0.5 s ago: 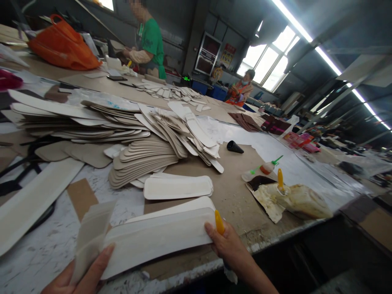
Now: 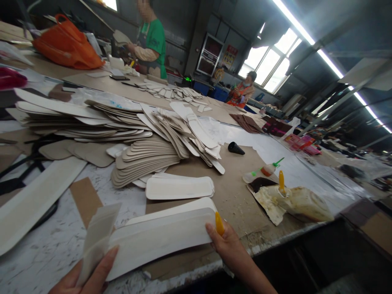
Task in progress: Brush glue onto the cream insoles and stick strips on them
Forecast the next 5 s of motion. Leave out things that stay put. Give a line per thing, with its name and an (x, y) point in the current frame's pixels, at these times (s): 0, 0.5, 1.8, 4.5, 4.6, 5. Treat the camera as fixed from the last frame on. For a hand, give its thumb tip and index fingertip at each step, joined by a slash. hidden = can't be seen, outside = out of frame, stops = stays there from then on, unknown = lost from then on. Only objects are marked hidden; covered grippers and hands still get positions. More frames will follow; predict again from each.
yellow-handled glue brush: hidden hidden (215, 178) (225, 180) (220, 179) (222, 185)
bundle of translucent strips: hidden hidden (151, 175) (158, 176) (158, 178) (157, 182)

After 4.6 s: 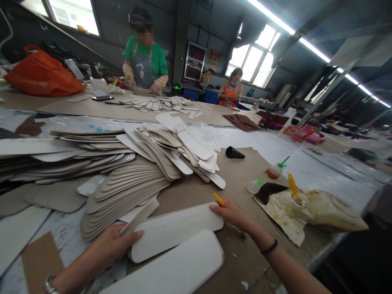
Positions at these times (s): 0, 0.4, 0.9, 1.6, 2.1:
yellow-handled glue brush: (220, 201) (222, 208) (243, 209) outside (215, 279)
bundle of translucent strips: (140, 216) (138, 224) (83, 256) outside outside
cream insole: (176, 229) (178, 235) (173, 237) stops
left hand: (145, 229)/(131, 244) (144, 240)/(123, 258) (97, 272)/outside outside outside
right hand: (212, 206)/(220, 210) (213, 215)/(221, 219) (229, 206)/(232, 216) (159, 293)/(171, 293) (204, 269)/(205, 275)

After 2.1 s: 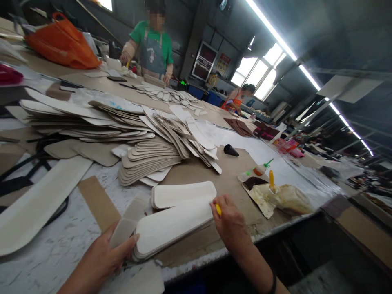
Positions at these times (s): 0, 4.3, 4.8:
yellow-handled glue brush: (218, 210) (212, 203) (221, 202)
right hand: (212, 204)/(211, 210) (208, 204)/(211, 205) (221, 201)/(216, 201)

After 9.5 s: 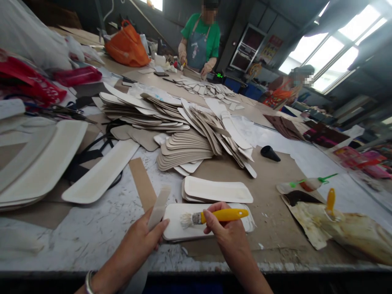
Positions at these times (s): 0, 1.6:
yellow-handled glue brush: (214, 216) (204, 218)
left hand: (170, 216)/(166, 218) (168, 220)/(162, 238)

